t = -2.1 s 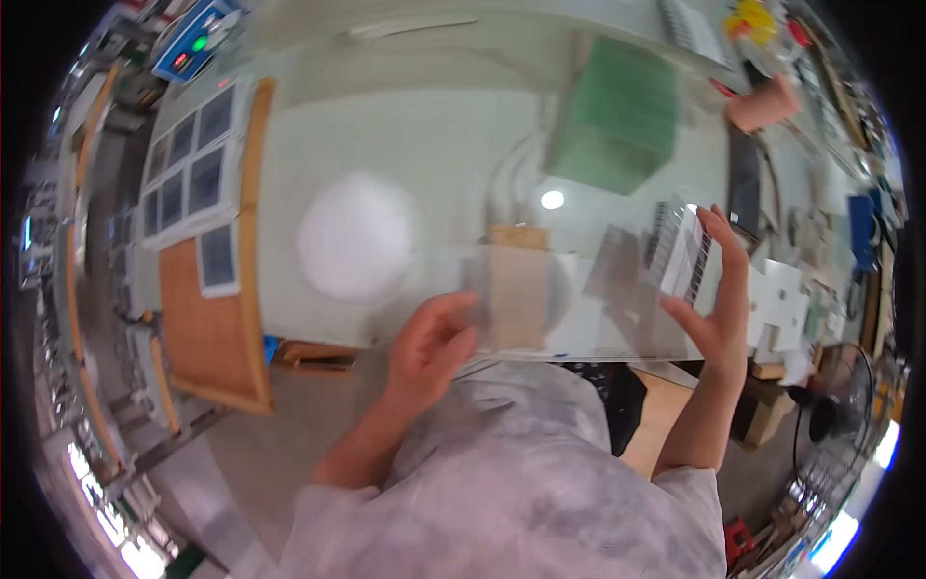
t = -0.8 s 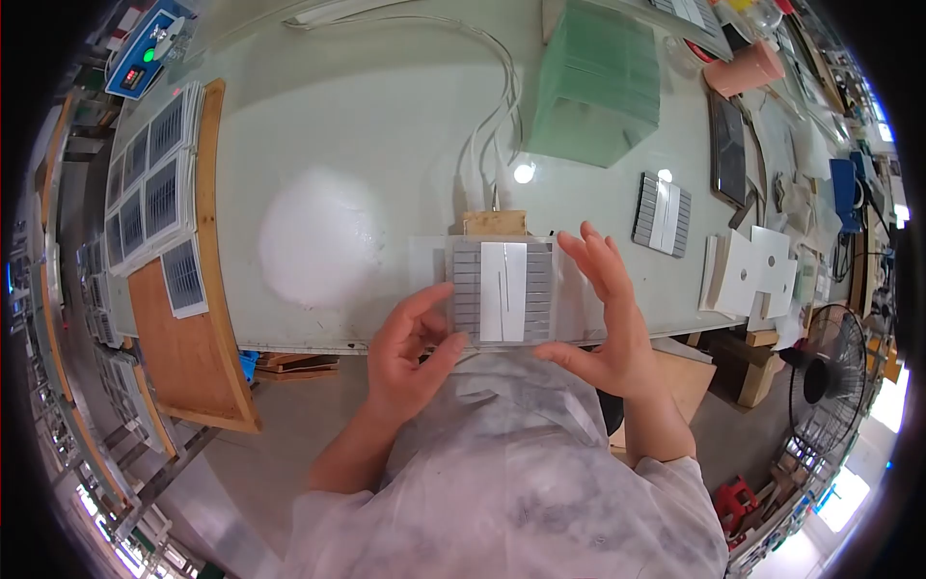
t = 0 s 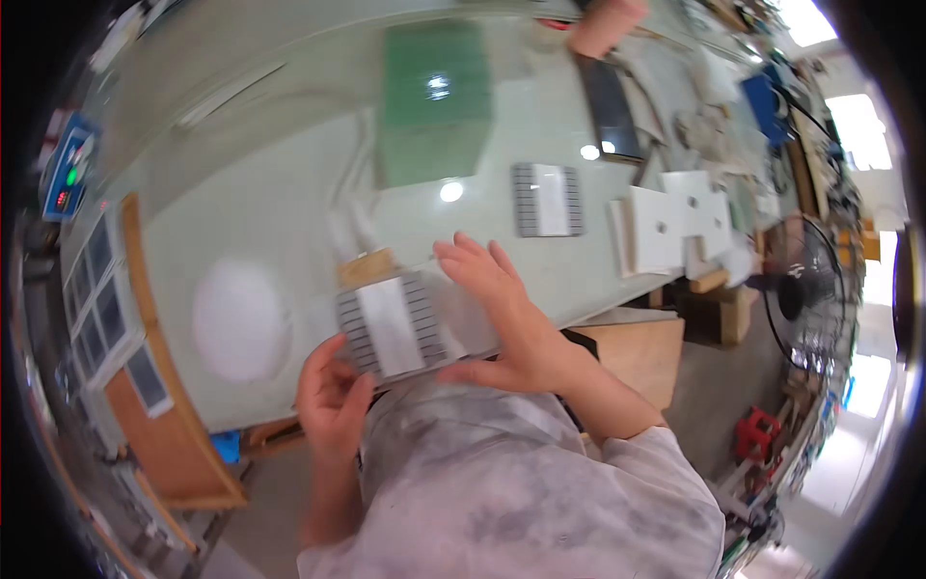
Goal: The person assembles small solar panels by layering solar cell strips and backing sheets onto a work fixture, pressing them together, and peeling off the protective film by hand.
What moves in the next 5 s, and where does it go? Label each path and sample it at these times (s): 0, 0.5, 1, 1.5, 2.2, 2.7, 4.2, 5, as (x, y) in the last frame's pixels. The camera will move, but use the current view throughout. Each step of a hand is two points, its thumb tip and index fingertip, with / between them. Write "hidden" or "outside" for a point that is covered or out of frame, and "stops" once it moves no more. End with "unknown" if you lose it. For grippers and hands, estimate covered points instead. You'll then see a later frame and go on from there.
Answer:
striped solar cell: (391, 327) (388, 323) (388, 323) (388, 323) (388, 323) hidden (392, 387) (404, 383)
white backing sheet with hole: (657, 229) (657, 229) (662, 224) (726, 256) (428, 376) (399, 327) (407, 378) (419, 374)
frosted cover sheet: (391, 327) (391, 327) (391, 327) (391, 327) hidden hidden (400, 382) (411, 379)
left hand: (368, 375)/(336, 331) (356, 377)/(326, 330) (334, 375)/(310, 334) (300, 388)/(268, 358) (396, 410)/(397, 364) (369, 361)/(331, 322) (354, 410)/(382, 356) (367, 409)/(400, 355)
right hand: (450, 357)/(452, 255) (669, 243)/(694, 231) (638, 231)/(665, 228) (744, 260)/(744, 257) (464, 375)/(463, 349) (435, 316)/(439, 248) (453, 340)/(429, 301) (466, 339)/(449, 288)

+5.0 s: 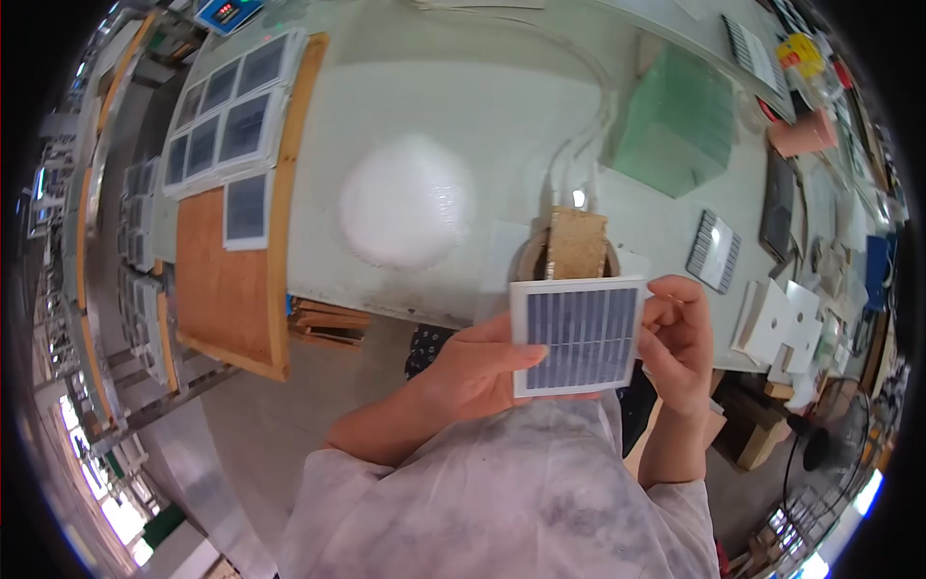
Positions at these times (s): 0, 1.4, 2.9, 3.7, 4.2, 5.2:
left hand: (542, 346)/(586, 313) (517, 300)/(580, 297) unknown
right hand: (640, 327)/(653, 279) (608, 381)/(631, 274) unknown

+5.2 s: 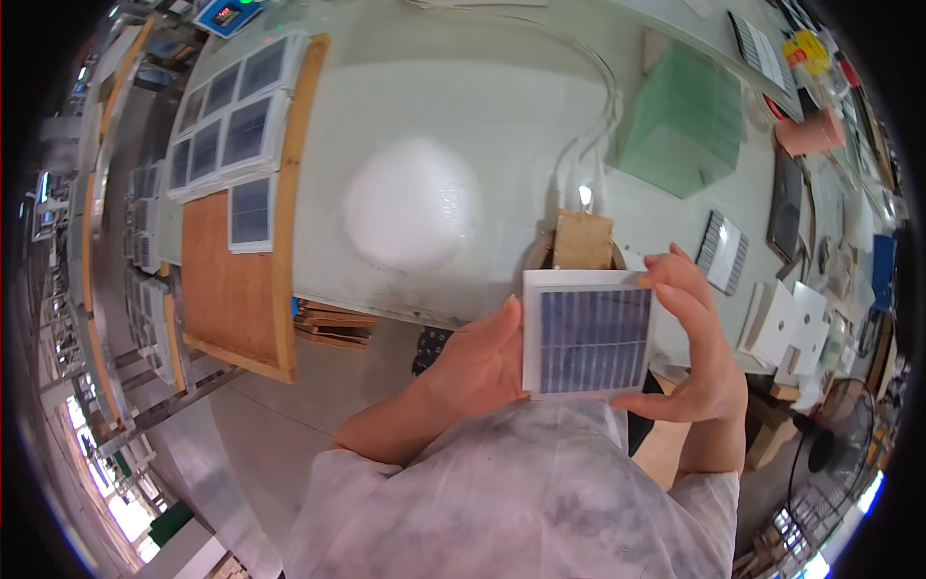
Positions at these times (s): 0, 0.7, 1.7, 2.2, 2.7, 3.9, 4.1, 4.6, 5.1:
striped solar cell: (592, 340) (586, 332) (540, 307) (558, 319) (571, 345) (571, 350) (574, 362) (573, 357) hidden
white backing sheet with hole: (589, 333) (584, 321) (539, 303) (557, 314) (570, 337) (573, 337) (575, 348) (571, 348) hidden
frosted cover sheet: (589, 342) (577, 350) (820, 280) (803, 288) (655, 380) (560, 390) (568, 377) (576, 362) (577, 358)
left hand: (508, 291)/(587, 299) (485, 266)/(587, 287) (416, 262)/(527, 248) (427, 273)/(547, 263) (464, 284)/(574, 293) (454, 307)/(571, 306) (452, 304)/(579, 303) (453, 299)/(585, 293) unknown
right hand: (621, 392)/(654, 284) (612, 402)/(649, 297) (816, 358)/(784, 221) (789, 375)/(770, 237) (658, 452)/(715, 289) (600, 442)/(610, 394) (614, 419)/(618, 369) (623, 410)/(632, 345) (622, 408)/(633, 336)

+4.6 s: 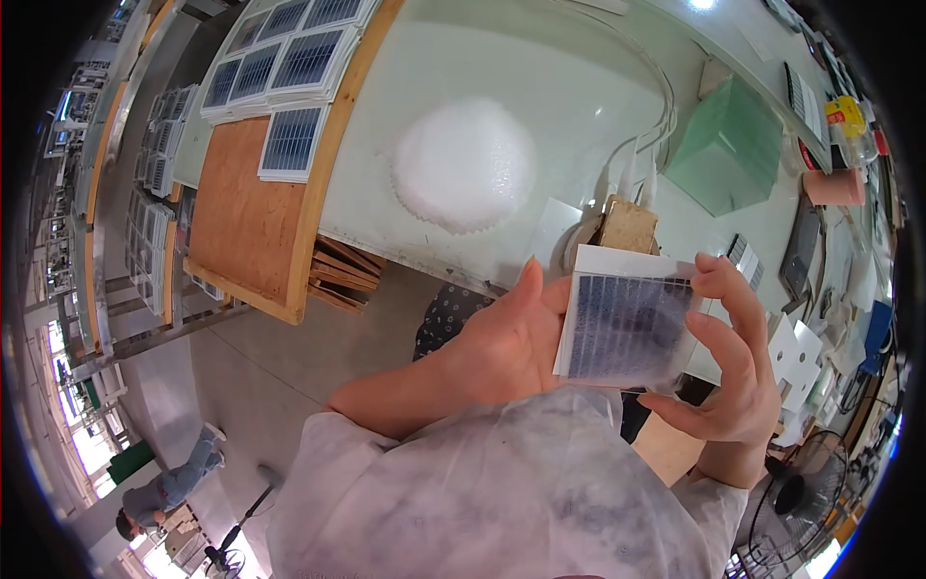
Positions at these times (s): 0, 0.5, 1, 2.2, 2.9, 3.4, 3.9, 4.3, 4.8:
striped solar cell: (628, 324) hidden hidden (634, 322) (640, 322) (644, 307) (635, 305) (640, 308) (644, 308)
white backing sheet with hole: (627, 316) hidden hidden (632, 313) (639, 314) (644, 301) (633, 299) (640, 301) (643, 303)
frosted cover sheet: (627, 331) (625, 329) (626, 329) (630, 323) (637, 322) (644, 307) (635, 305) (640, 308) (644, 308)
right hand: (654, 391)/(691, 314) (651, 390)/(691, 307) (651, 390)/(690, 304) (651, 384)/(692, 289) (656, 381)/(694, 287) (694, 338)/(706, 321) (684, 308)/(684, 303) (689, 316)/(674, 316) (698, 319)/(688, 320)

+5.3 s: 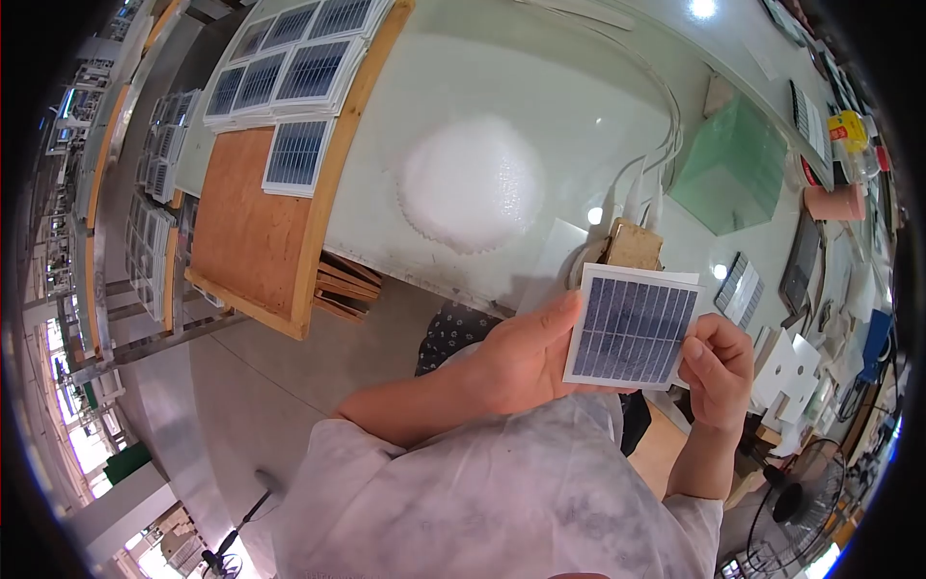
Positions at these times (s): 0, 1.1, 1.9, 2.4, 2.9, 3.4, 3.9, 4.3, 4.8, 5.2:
striped solar cell: (632, 330) (614, 326) (611, 296) (579, 311) (290, 158) stops
white backing sheet with hole: (632, 327) (614, 326) (611, 296) (579, 311) (290, 158) stops
frosted cover sheet: (632, 330) (614, 326) (611, 296) (579, 311) (290, 158) stops
clear glass pane: hidden hidden hidden hidden (766, 151) (771, 179) (629, 276) (629, 278) (625, 285) (623, 289)
translucent film sheet: hidden hidden hidden hidden hidden hidden (480, 173) (489, 185) (648, 314) (563, 352)
left hand: (574, 286)/(636, 293) (580, 323)/(578, 323) (584, 285)/(569, 292) (530, 318)/(524, 305) (268, 164)/(268, 166) (377, 172)/(370, 147) (519, 187)/(509, 181) (508, 177)/(503, 179) (600, 335)/(590, 345) (541, 307)/(546, 312)
right hand: (692, 338)/(685, 342) (675, 334)/(663, 349) (657, 311)/(652, 335) (616, 351)/(607, 373) (766, 243)/(799, 225) (791, 207)/(792, 187) (657, 297)/(662, 251) (649, 297)/(666, 254) (670, 362)/(745, 273) (596, 378)/(611, 362)

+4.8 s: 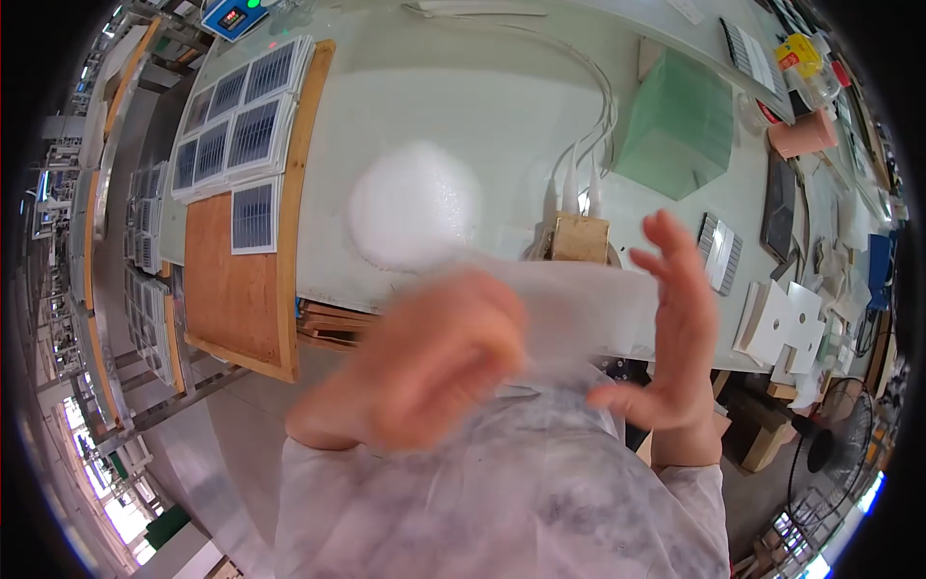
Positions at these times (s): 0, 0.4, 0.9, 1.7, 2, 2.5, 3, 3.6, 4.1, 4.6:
translucent film sheet: (572, 311) (522, 355) (574, 293) (577, 290) (578, 286) (569, 290) stops
striped solar cell: (719, 253) (719, 253) (719, 253) (719, 253) (719, 253) (722, 252) (717, 257) (572, 293) stops
left hand: (506, 345)/(503, 355) (489, 317)/(497, 320) (510, 305)/(519, 290) (518, 323)/(519, 292) (519, 319)/(523, 290) (518, 322)/(526, 280) (519, 321)/(524, 278) (510, 313)/(531, 273) (527, 328)/(534, 277) (523, 329)/(529, 275)
right hand: (607, 356)/(677, 245) (558, 377)/(567, 359) (586, 283)/(596, 243) (588, 274)/(597, 237) (602, 270)/(611, 225) (700, 275)/(748, 230) (703, 295)/(742, 220) (559, 343)/(574, 288) (556, 339)/(571, 281) (604, 347)/(655, 252)

